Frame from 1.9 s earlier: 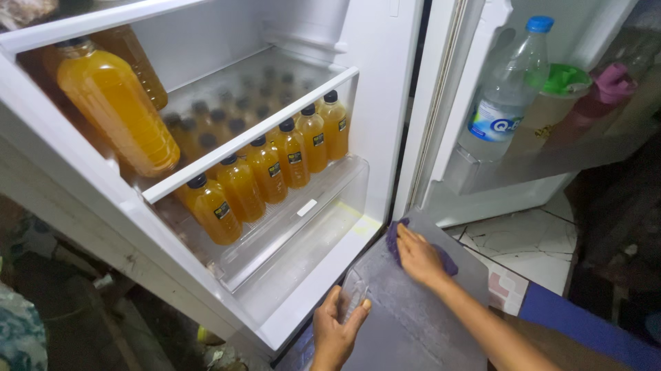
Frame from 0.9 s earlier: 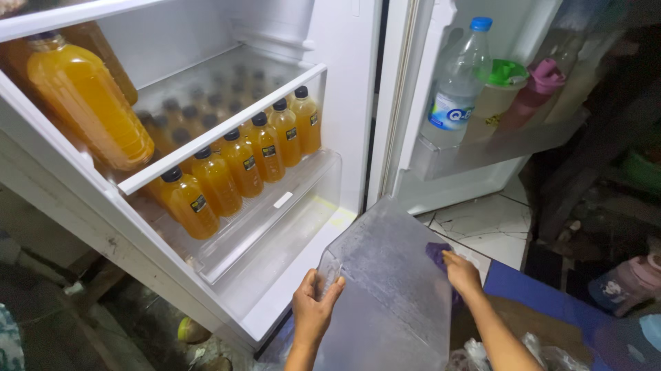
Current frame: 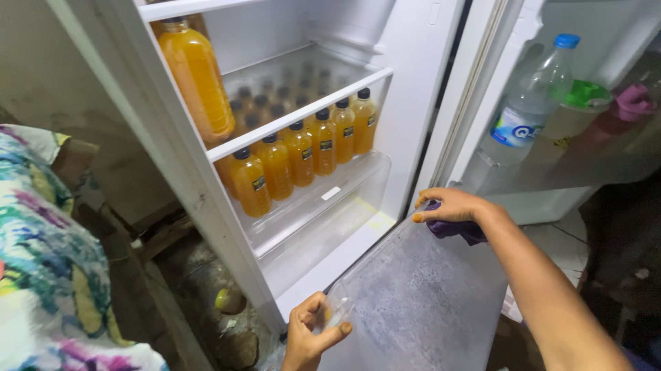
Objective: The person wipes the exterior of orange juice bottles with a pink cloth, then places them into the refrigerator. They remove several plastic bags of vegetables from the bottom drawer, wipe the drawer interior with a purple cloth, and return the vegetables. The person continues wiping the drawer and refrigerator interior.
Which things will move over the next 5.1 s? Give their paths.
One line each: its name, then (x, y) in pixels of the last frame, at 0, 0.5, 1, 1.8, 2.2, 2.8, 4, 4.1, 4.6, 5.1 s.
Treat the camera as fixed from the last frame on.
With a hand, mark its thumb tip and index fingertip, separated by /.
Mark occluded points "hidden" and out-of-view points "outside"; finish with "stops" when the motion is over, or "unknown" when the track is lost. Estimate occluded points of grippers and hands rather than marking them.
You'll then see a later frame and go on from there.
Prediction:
clear plastic fridge drawer: (418, 304) (400, 292) (427, 289) (495, 318) (515, 324) (485, 301) (478, 321) (479, 320) (461, 308) (471, 307)
purple cloth: (452, 227) (436, 212) (496, 259) (510, 315) (466, 346) (477, 283) (475, 253) (482, 245) (486, 274) (517, 271)
left hand: (347, 328)/(331, 323) outside/(282, 336) (307, 353)/(313, 317) (357, 337)/(350, 329) (387, 335)/(407, 290) (428, 274)/(409, 288) (425, 290)/(403, 304) (424, 290)/(404, 305) (409, 275)/(405, 292) (402, 264)/(397, 288)
right hand: (416, 222)/(418, 207) (397, 217)/(422, 193) (418, 266)/(449, 237) (418, 307)/(428, 298) (373, 318)/(383, 302) (488, 277)/(489, 270) (467, 235)/(469, 237) (481, 228)/(482, 232) (497, 265)/(500, 255) (515, 286)/(523, 270)

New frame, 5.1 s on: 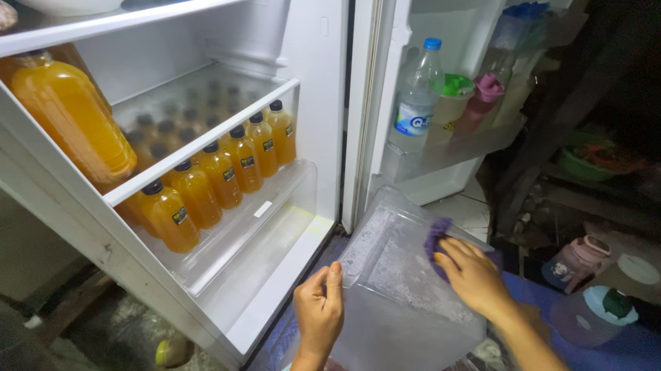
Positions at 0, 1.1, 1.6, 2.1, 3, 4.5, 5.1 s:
clear plastic fridge drawer: (405, 286) (404, 291) (405, 295) (424, 303) (424, 317) (412, 313) (410, 303)
purple cloth: (438, 243) (427, 211) (396, 203) (449, 239) (460, 237) (394, 297) (400, 293)
left hand: (338, 265)/(338, 289) (326, 271)/(332, 298) (325, 272)/(328, 299) (340, 294)/(340, 315) (354, 315)/(343, 336) (372, 292)/(348, 317) (369, 291)/(358, 309)
right hand: (439, 257)/(443, 240) (441, 206)/(439, 191) (405, 205)/(407, 193) (442, 260)/(451, 239) (455, 240)/(456, 255) (392, 314)/(392, 306) (389, 312)/(381, 303)

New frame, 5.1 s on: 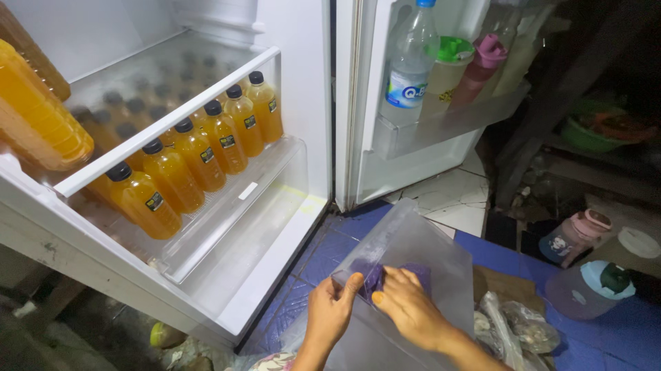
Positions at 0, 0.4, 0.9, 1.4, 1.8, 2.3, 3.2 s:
clear plastic fridge drawer: (403, 289) (403, 286) (391, 273) (393, 266) (393, 271) (402, 274) (381, 266)
purple cloth: (393, 278) (385, 250) (407, 214) (414, 208) (418, 241) (356, 230) (411, 209)
left hand: (359, 277)/(349, 294) (359, 277)/(350, 296) (355, 281)/(348, 288) (354, 288)/(345, 294) (358, 282)/(349, 288) (354, 285)/(351, 296) (344, 296)/(343, 302)
right hand: (380, 298)/(372, 288) (388, 262)/(382, 259) (402, 220)/(404, 224) (404, 220)/(408, 218) (417, 241)/(421, 249) (366, 233)/(369, 234) (408, 195)/(419, 197)

